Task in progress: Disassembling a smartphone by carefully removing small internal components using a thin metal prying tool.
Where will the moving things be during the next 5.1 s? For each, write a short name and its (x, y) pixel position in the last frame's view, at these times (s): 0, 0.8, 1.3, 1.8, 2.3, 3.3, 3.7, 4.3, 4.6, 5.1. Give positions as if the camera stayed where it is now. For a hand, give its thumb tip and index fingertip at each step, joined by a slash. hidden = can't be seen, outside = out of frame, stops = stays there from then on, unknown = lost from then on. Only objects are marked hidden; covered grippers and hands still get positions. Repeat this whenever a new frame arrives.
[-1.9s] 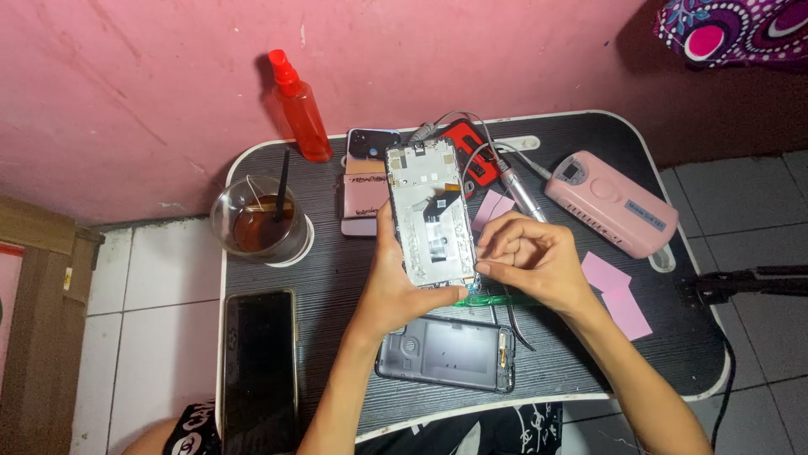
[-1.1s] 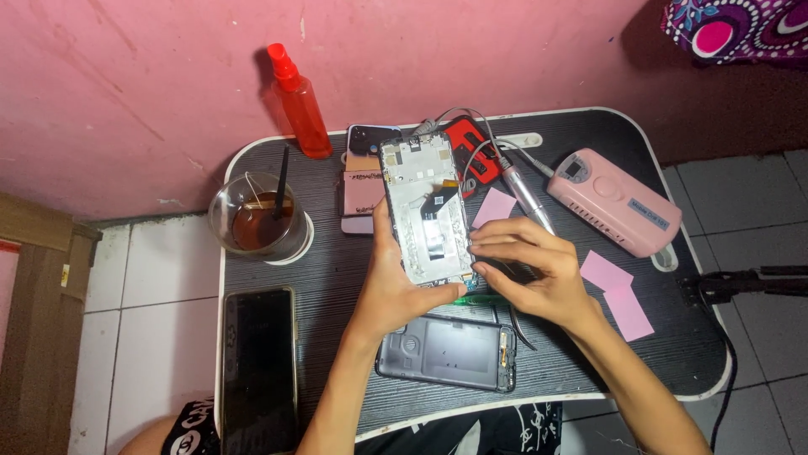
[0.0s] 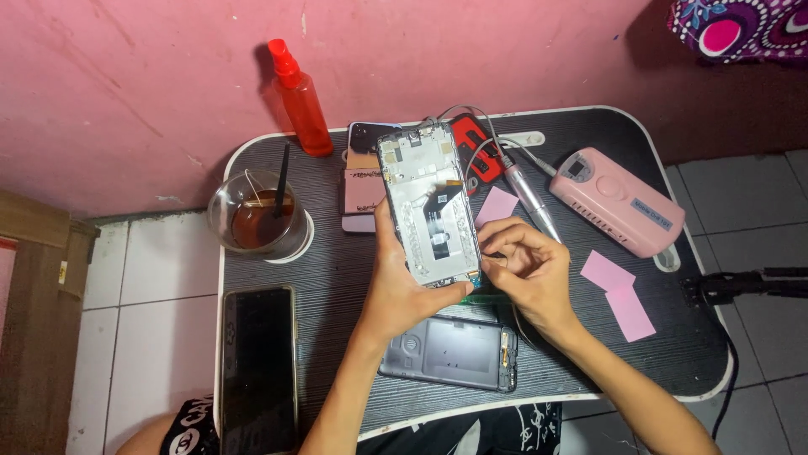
opened smartphone frame with black flex cable: (429, 205) (434, 205) (392, 197) (393, 197) (400, 197) (399, 194) stops
thin metal prying tool: hidden hidden (501, 313) (501, 313) (501, 313) (501, 313) (501, 313) (501, 313) (463, 290) hidden
left hand: (470, 291)/(410, 189) (476, 291)/(415, 191) (433, 270)/(368, 182) (435, 270)/(371, 181) (443, 271)/(381, 182) (441, 267)/(378, 180) (442, 264)/(377, 180) (445, 263)/(378, 180) (442, 257)/(370, 172) (442, 259)/(371, 172)
right hand: (479, 261)/(487, 254) (480, 262)/(488, 254) (508, 259)/(496, 247) (490, 291)/(494, 289) (470, 294)/(482, 287) (497, 229)/(492, 216) (471, 258)/(465, 245) (468, 254)/(467, 246) (461, 281)/(464, 271) (459, 276)/(465, 264)

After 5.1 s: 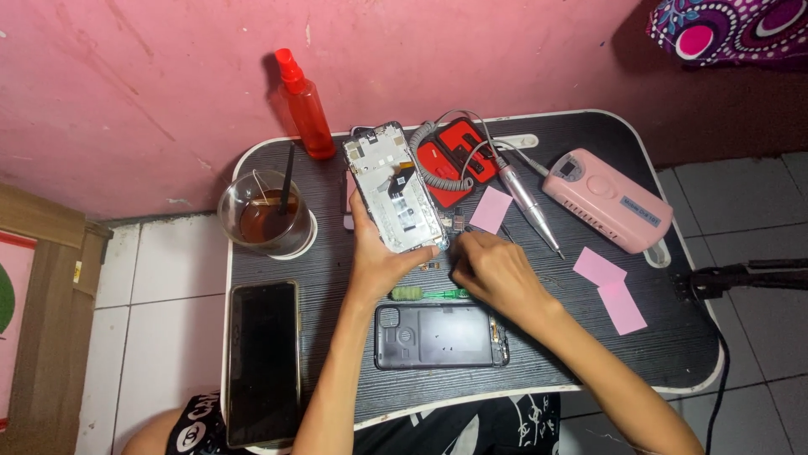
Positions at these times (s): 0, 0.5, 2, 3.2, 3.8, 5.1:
opened smartphone frame with black flex cable: (393, 188) (393, 190) (409, 194) stops
left hand: (437, 253)/(370, 172) (438, 259)/(377, 181) (455, 259)/(394, 185) (467, 260)/(399, 191) (468, 260)/(403, 194) (471, 263)/(404, 195)
right hand: (456, 273)/(462, 262) (464, 261)/(466, 261) (475, 222)/(480, 228) (472, 220)/(479, 229) (478, 225)/(486, 233) (479, 223)/(486, 230)

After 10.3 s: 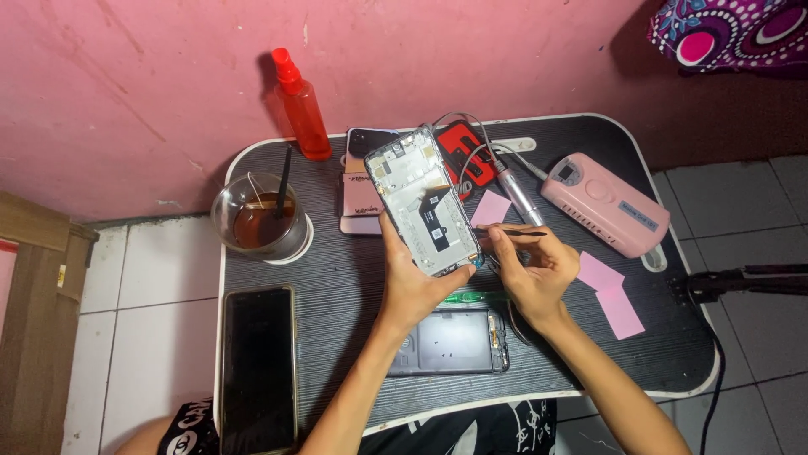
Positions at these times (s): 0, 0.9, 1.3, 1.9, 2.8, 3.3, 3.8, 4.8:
opened smartphone frame with black flex cable: (422, 202) (423, 201) (425, 202) (427, 202) (430, 206) (429, 206) (435, 209) (464, 228)
left hand: (478, 275)/(414, 200) (477, 276)/(415, 200) (478, 276)/(419, 202) (476, 277)/(418, 203) (479, 278)/(423, 203) (481, 277)/(425, 203) (484, 281)/(429, 206) (485, 307)/(436, 219)
right hand: (488, 229)/(498, 237) (489, 230)/(498, 238) (488, 231)/(495, 237) (489, 232)/(498, 238) (492, 232)/(500, 242) (494, 231)/(502, 242) (499, 220)/(507, 239) (493, 227)/(496, 211)

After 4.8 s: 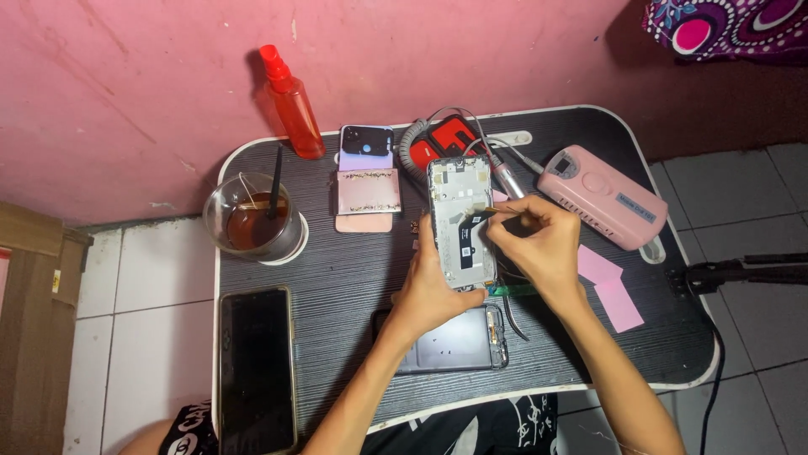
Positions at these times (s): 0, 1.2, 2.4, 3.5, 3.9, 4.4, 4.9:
opened smartphone frame with black flex cable: (462, 224) (461, 223) (454, 219) (443, 213) stops
thin metal prying tool: (509, 211) (516, 203) (516, 201) (503, 220) (504, 224) stops
left hand: (485, 303)/(433, 216) (484, 298)/(439, 209) (479, 296)/(441, 213) (478, 285)/(433, 205) stops
right hand: (491, 223)/(493, 206) (495, 206)/(499, 190) (502, 205)/(505, 197) (478, 237)/(482, 216) (480, 235)/(484, 221) (486, 231)/(484, 221) (482, 230)/(486, 228)

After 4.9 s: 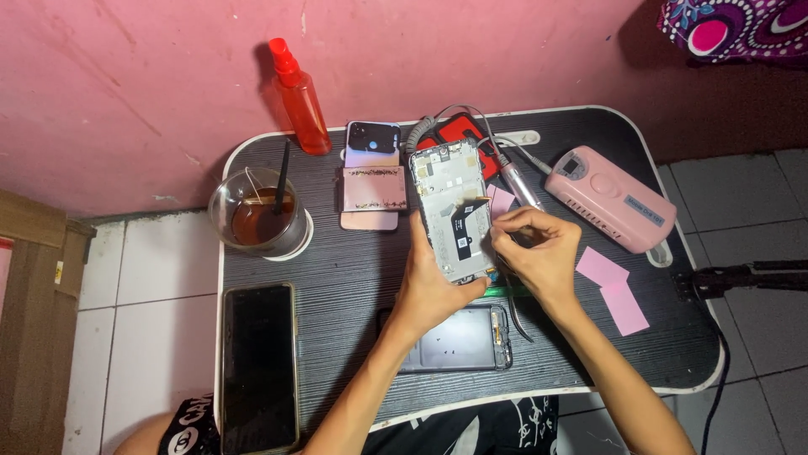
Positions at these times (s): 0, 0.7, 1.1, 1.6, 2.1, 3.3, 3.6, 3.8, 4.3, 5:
thin metal prying tool: (515, 229) (531, 196) (515, 211) (513, 211) (516, 214) (525, 215) (521, 219) (526, 214) stops
left hand: (489, 287)/(442, 208) (484, 280)/(435, 201) (483, 276)/(431, 198) (482, 276)/(428, 198) (484, 276)/(431, 200) (488, 282)/(439, 207) (489, 283)/(439, 206) (489, 284)/(441, 207) (493, 286)/(444, 207) (494, 291)/(449, 212)
right hand: (489, 229)/(493, 228) (523, 202)/(513, 174) (504, 208)/(500, 204) (507, 209)/(500, 211) (492, 215)/(491, 227) (497, 210)/(498, 222) (499, 215)/(502, 223) (502, 209)/(503, 221) (501, 208)/(502, 219) (508, 210)/(508, 217)

